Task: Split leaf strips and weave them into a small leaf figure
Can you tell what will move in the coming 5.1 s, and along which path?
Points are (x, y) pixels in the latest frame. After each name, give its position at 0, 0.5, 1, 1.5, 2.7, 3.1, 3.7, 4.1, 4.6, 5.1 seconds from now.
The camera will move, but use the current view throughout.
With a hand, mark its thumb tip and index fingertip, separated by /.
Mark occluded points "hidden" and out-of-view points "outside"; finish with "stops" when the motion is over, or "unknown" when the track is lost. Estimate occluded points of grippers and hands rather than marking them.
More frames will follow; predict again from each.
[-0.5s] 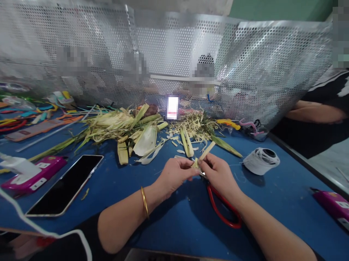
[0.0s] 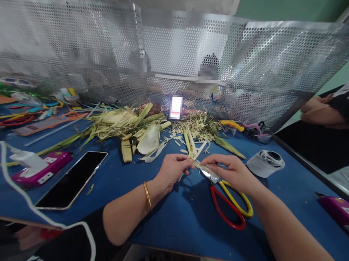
pale woven leaf strips: (195, 163) (197, 164) (198, 163) (200, 165) (210, 180) (208, 178) (201, 167) (196, 163) (195, 162) (193, 159)
left hand: (196, 160)/(195, 166) (199, 163)/(198, 169) (199, 163)/(199, 167) (197, 164)/(199, 168) (206, 186)/(210, 195) (212, 186)/(207, 193) (208, 172)/(202, 181) (201, 167)/(199, 173) (204, 164)/(197, 167) (199, 158)/(195, 160)
right hand: (206, 165)/(201, 167) (208, 161)/(212, 169) (205, 167)/(213, 174) (206, 170)/(212, 175) (211, 150)/(217, 162) (211, 150)/(212, 157) (208, 154)/(205, 151) (207, 158)/(206, 163) (190, 174)/(187, 176) (191, 191)/(187, 196)

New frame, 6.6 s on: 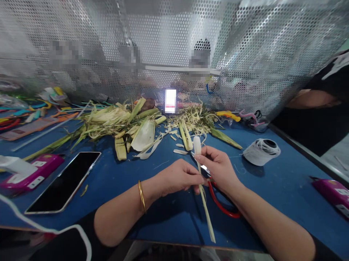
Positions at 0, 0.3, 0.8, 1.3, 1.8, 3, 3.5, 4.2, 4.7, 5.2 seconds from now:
pale woven leaf strips: (200, 176) (199, 174) (191, 165) (190, 154) (189, 154) (193, 157) (193, 160) (196, 166) (190, 158) (187, 153)
left hand: (207, 182)/(202, 193) (208, 176)/(204, 185) (202, 163)/(198, 171) (193, 149)/(197, 155) (197, 155)/(195, 157) (197, 153)/(195, 162) (199, 161)/(197, 168) (206, 173)/(201, 184) (196, 155)/(192, 162) (195, 156)/(194, 157)
right hand: (194, 155)/(199, 162) (195, 152)/(198, 159) (199, 162)/(204, 169) (211, 146)/(205, 144) (192, 169)/(188, 177) (196, 152)/(194, 157) (197, 152)/(202, 162) (195, 156)/(199, 163) (193, 165)/(201, 175) (190, 168)/(186, 170)

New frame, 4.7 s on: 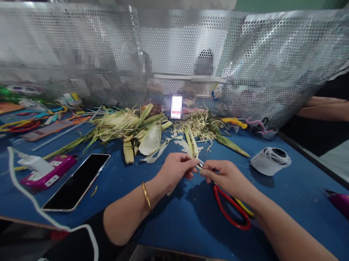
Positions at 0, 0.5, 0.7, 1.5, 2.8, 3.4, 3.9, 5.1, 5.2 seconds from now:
pale woven leaf strips: (196, 164) (194, 159) (194, 158) (201, 153) (195, 157) (197, 164) (204, 180) (187, 157) (188, 158)
left hand: (202, 161)/(198, 167) (202, 162)/(201, 163) (201, 160)/(199, 162) (177, 134)/(193, 149) (200, 155)/(198, 157) (211, 167)/(206, 178) (214, 187)/(214, 197) (188, 152)/(194, 154) (193, 153)/(196, 156)
right hand: (199, 171)/(207, 181) (196, 174)/(192, 176) (199, 172)/(192, 177) (217, 154)/(208, 155) (201, 167)/(210, 179) (208, 161)/(206, 159) (194, 172)/(198, 177) (193, 177)/(190, 175) (191, 179)/(181, 173)

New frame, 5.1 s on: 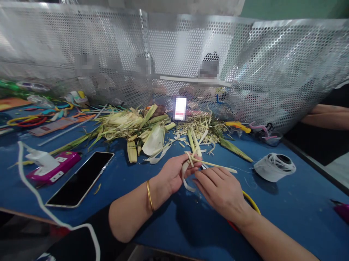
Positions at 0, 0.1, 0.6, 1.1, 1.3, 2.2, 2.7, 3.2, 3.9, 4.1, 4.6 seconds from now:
pale woven leaf strips: (191, 159) (192, 160) (200, 164) (200, 161) (194, 157) (206, 168) (199, 162) (200, 163) (203, 167) (204, 168) (211, 179)
left hand: (192, 154)/(198, 156) (197, 155)/(201, 159) (200, 159)/(205, 164) (206, 163)/(205, 164) (195, 154)/(194, 156) (214, 174)/(212, 173) (202, 160)/(200, 163) (204, 164)/(202, 166) (203, 170)/(205, 171) (203, 173)/(206, 177) (208, 184)/(211, 191)
right hand: (197, 179)/(194, 177) (195, 182)/(185, 175) (211, 163)/(210, 168) (204, 161)/(206, 167) (203, 166)/(203, 169) (210, 161)/(214, 173) (209, 166)/(206, 161) (213, 158)/(213, 168) (206, 165)/(210, 177) (206, 166)/(207, 167) (208, 163)/(212, 169)

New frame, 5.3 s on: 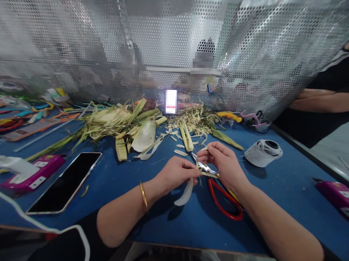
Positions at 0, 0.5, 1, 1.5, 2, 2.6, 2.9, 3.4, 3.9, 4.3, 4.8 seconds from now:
pale woven leaf strips: (198, 171) (191, 163) (190, 159) (189, 156) (188, 155) (189, 155) (192, 161) (194, 163) (195, 174) (197, 168) (193, 164)
left hand: (204, 172)/(200, 181) (198, 166)/(197, 172) (197, 161)/(194, 167) (193, 160)/(194, 162) (194, 154)/(192, 157) (190, 150)/(191, 159) (198, 158)/(197, 166) (198, 162)/(197, 169) (205, 172)/(199, 182) (205, 173)/(197, 181) (200, 162)/(195, 168)
right hand: (205, 145)/(207, 150) (200, 155)/(200, 162) (185, 175)/(185, 179) (185, 186)/(182, 190) (189, 163)/(196, 174) (195, 158)/(199, 169) (196, 153)/(200, 162) (200, 149)/(206, 161) (192, 160)/(195, 168) (196, 155)/(199, 165) (201, 154)/(199, 160)

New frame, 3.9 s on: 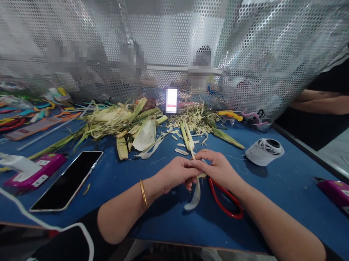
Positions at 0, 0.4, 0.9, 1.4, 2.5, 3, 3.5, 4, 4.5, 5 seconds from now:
pale woven leaf strips: (196, 173) (199, 166) (194, 162) (191, 152) (191, 153) (195, 160) (197, 149) (193, 156) (190, 149) (195, 157)
left hand: (206, 171)/(200, 181) (207, 172)/(199, 180) (201, 161)/(196, 167) (200, 155)/(198, 154) (196, 152)/(192, 156) (200, 159)/(198, 165) (174, 130)/(180, 139) (198, 158)/(199, 162) (191, 149)/(193, 147) (198, 157)/(199, 159)
right hand: (193, 159)/(196, 167) (197, 154)/(200, 164) (202, 153)/(200, 159) (188, 165)/(194, 175) (197, 154)/(201, 167) (200, 147)/(201, 159) (205, 150)/(202, 154) (202, 154)/(193, 158) (207, 144)/(204, 145) (195, 160)/(193, 167)

